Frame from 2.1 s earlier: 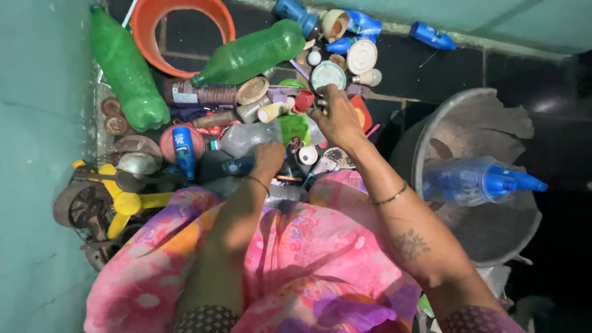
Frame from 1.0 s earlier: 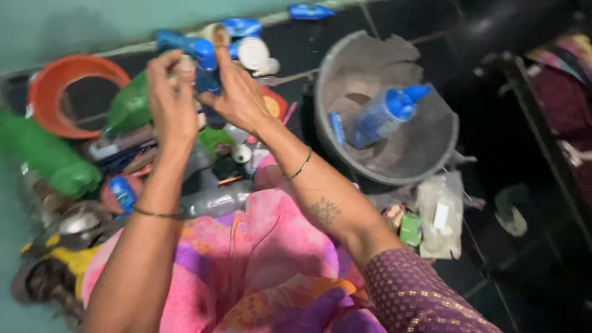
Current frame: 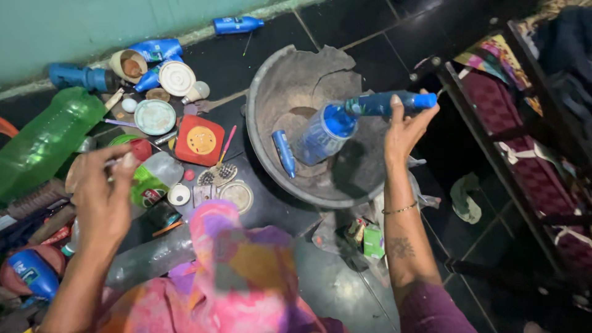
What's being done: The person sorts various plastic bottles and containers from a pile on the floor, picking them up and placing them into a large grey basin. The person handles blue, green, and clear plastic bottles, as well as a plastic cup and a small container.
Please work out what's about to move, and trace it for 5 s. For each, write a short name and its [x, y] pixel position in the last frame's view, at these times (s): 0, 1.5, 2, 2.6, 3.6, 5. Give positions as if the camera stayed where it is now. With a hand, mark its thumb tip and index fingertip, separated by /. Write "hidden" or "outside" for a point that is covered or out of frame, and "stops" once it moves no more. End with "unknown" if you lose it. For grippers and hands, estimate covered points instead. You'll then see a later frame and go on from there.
slim dark blue bottle with blue cap: [387, 105] [356, 93] [352, 102] [353, 107] hidden [345, 109]
clear uncapped plastic bottle: [153, 257] [153, 257] [153, 257] [153, 257] [153, 257] [67, 158]
clear Limca bottle with green label: [139, 190] [139, 190] [139, 190] [139, 190] [139, 190] [95, 103]
large green plastic bottle: [44, 143] [44, 143] [44, 143] [44, 143] [44, 143] outside
red square plastic container: [200, 141] [200, 141] [200, 141] [200, 141] [200, 141] [193, 100]
left hand: [132, 158]/[124, 151] [331, 149]/[335, 128] [334, 154]/[336, 133] [333, 151]/[335, 130] [127, 184]/[120, 181] [118, 172]/[97, 176]
right hand: [397, 99]/[426, 91] [365, 95]/[375, 76] [367, 109]/[357, 89] [361, 109]/[355, 90] [339, 102]/[350, 81] [174, 162]/[187, 140]

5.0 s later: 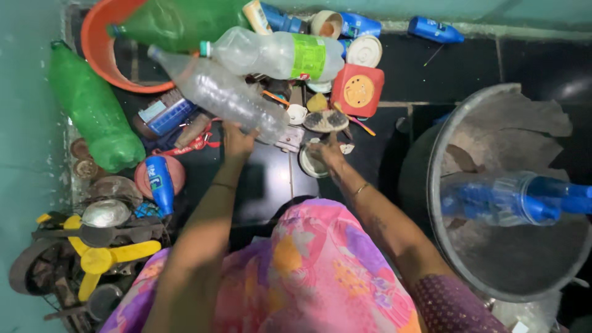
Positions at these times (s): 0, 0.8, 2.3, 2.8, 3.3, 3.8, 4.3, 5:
clear uncapped plastic bottle: [222, 94] [228, 72] outside outside [530, 301] [538, 299] [528, 295] [534, 293]
clear Limca bottle with green label: [276, 56] [286, 45] [295, 62] stops
large green plastic bottle: [185, 22] outside outside stops
red square plastic container: [358, 91] [367, 83] [372, 99] stops
left hand: [257, 130]/[238, 124] [265, 107]/[225, 104] [507, 309]/outside outside outside/[572, 307] [524, 282]/[541, 257] [524, 255]/[535, 225] [528, 260]/[536, 231]
right hand: [310, 145]/[328, 127] [308, 135]/[328, 112] outside outside [541, 311]/[570, 294] [552, 308]/[576, 300] [554, 307]/[574, 298] [546, 303]/[576, 289]

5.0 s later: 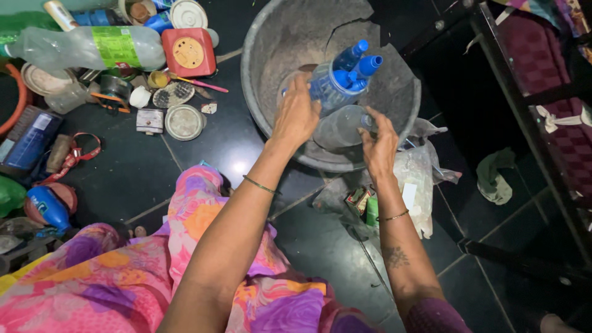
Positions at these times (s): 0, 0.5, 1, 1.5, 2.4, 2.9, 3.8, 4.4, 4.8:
clear uncapped plastic bottle: [342, 128] [291, 99] stops
large green plastic bottle: [9, 196] [9, 196] [9, 196] [9, 196] outside outside outside outside [38, 106]
left hand: [316, 103]/[307, 77] [312, 101]/[301, 76] [278, 80]/[264, 54] [145, 59]/[127, 42] outside [14, 163]/outside outside [24, 169]/outside [60, 191]/outside
right hand: [361, 131]/[368, 108] [357, 116]/[386, 85] [299, 100]/[321, 61] [140, 82]/[132, 25] [47, 129]/[36, 103] [46, 133]/[31, 106] [46, 130]/[31, 99] [55, 115]/[47, 81] [93, 35]/[113, 12]

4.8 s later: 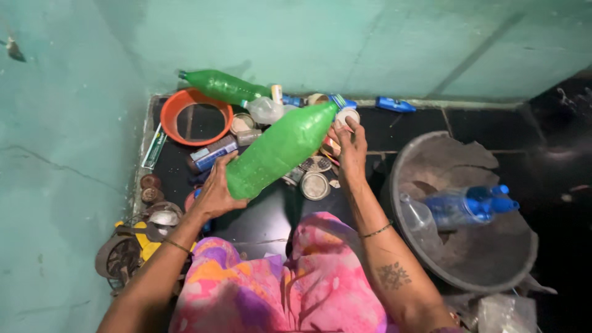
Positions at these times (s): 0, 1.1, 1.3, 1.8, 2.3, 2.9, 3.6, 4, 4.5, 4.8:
clear uncapped plastic bottle: [419, 225] [419, 225] [419, 225] [425, 245] [419, 242] [416, 240] [417, 235] [409, 235] [414, 238] [427, 245]
large green plastic bottle: [280, 148] outside outside outside [518, 270] [498, 254] [499, 231] stops
left hand: [250, 199]/[233, 151] [430, 238]/[433, 184] [446, 241]/[431, 200] [417, 243]/[406, 219] [402, 228]/[389, 206] [400, 224]/[388, 202] [399, 204]/[383, 188] [398, 204]/[388, 189] [403, 207]/[394, 192] [405, 212]/[397, 194]
right hand: [339, 127]/[346, 119] outside outside [579, 297]/outside [504, 270]/[522, 261] [487, 265]/[517, 247] [398, 218]/[408, 199] [369, 209]/[367, 199] [416, 229]/[415, 213] [455, 252]/[458, 235]

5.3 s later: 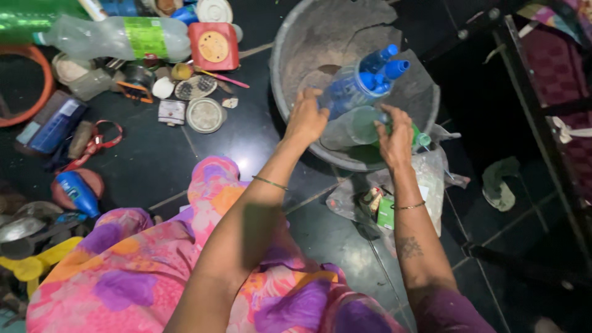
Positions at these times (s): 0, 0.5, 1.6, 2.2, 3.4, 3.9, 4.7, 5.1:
clear uncapped plastic bottle: [352, 129] [353, 126] [358, 119] [366, 131] [350, 120] [326, 104] [323, 101] [311, 75]
large green plastic bottle: [413, 139] [413, 139] [398, 133] [401, 128] [369, 128] stops
left hand: [325, 109]/[316, 90] [329, 112]/[323, 92] [365, 136]/[372, 96] [369, 146]/[382, 107] [349, 131]/[350, 95] [340, 126]/[337, 92] [304, 94]/[285, 62] [168, 87]/[155, 81]
right hand: [377, 125]/[382, 106] [377, 127]/[388, 103] [414, 143]/[426, 132] [417, 122]/[430, 130] [409, 123]/[439, 113] [403, 120]/[431, 108] [361, 101]/[389, 74] [282, 88]/[289, 51]

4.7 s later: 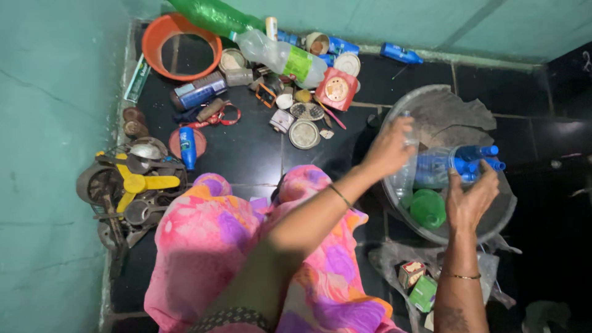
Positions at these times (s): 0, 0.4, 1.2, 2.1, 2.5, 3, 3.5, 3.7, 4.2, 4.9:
clear uncapped plastic bottle: [403, 166] [402, 144] [408, 156] stops
clear Limca bottle with green label: [282, 57] [282, 57] [288, 56] [272, 77] [262, 75] [306, 40] [374, 80] [399, 125] [455, 184] [547, 256]
left hand: [410, 148]/[407, 120] [297, 104]/[290, 96] [258, 83]/[256, 81] [270, 84]/[260, 78] [273, 88]/[260, 83] [301, 74]/[278, 39] [338, 114]/[347, 52] [347, 145]/[373, 94] [393, 182]/[441, 142] [397, 206]/[392, 173]
right hand: [451, 173]/[484, 162] [394, 137]/[414, 115] [299, 86]/[314, 50] [284, 87]/[295, 55] [271, 107]/[273, 76] [306, 97]/[313, 70] [432, 119]/[457, 100] [462, 158]/[489, 136] [530, 243]/[559, 231] [583, 303]/outside

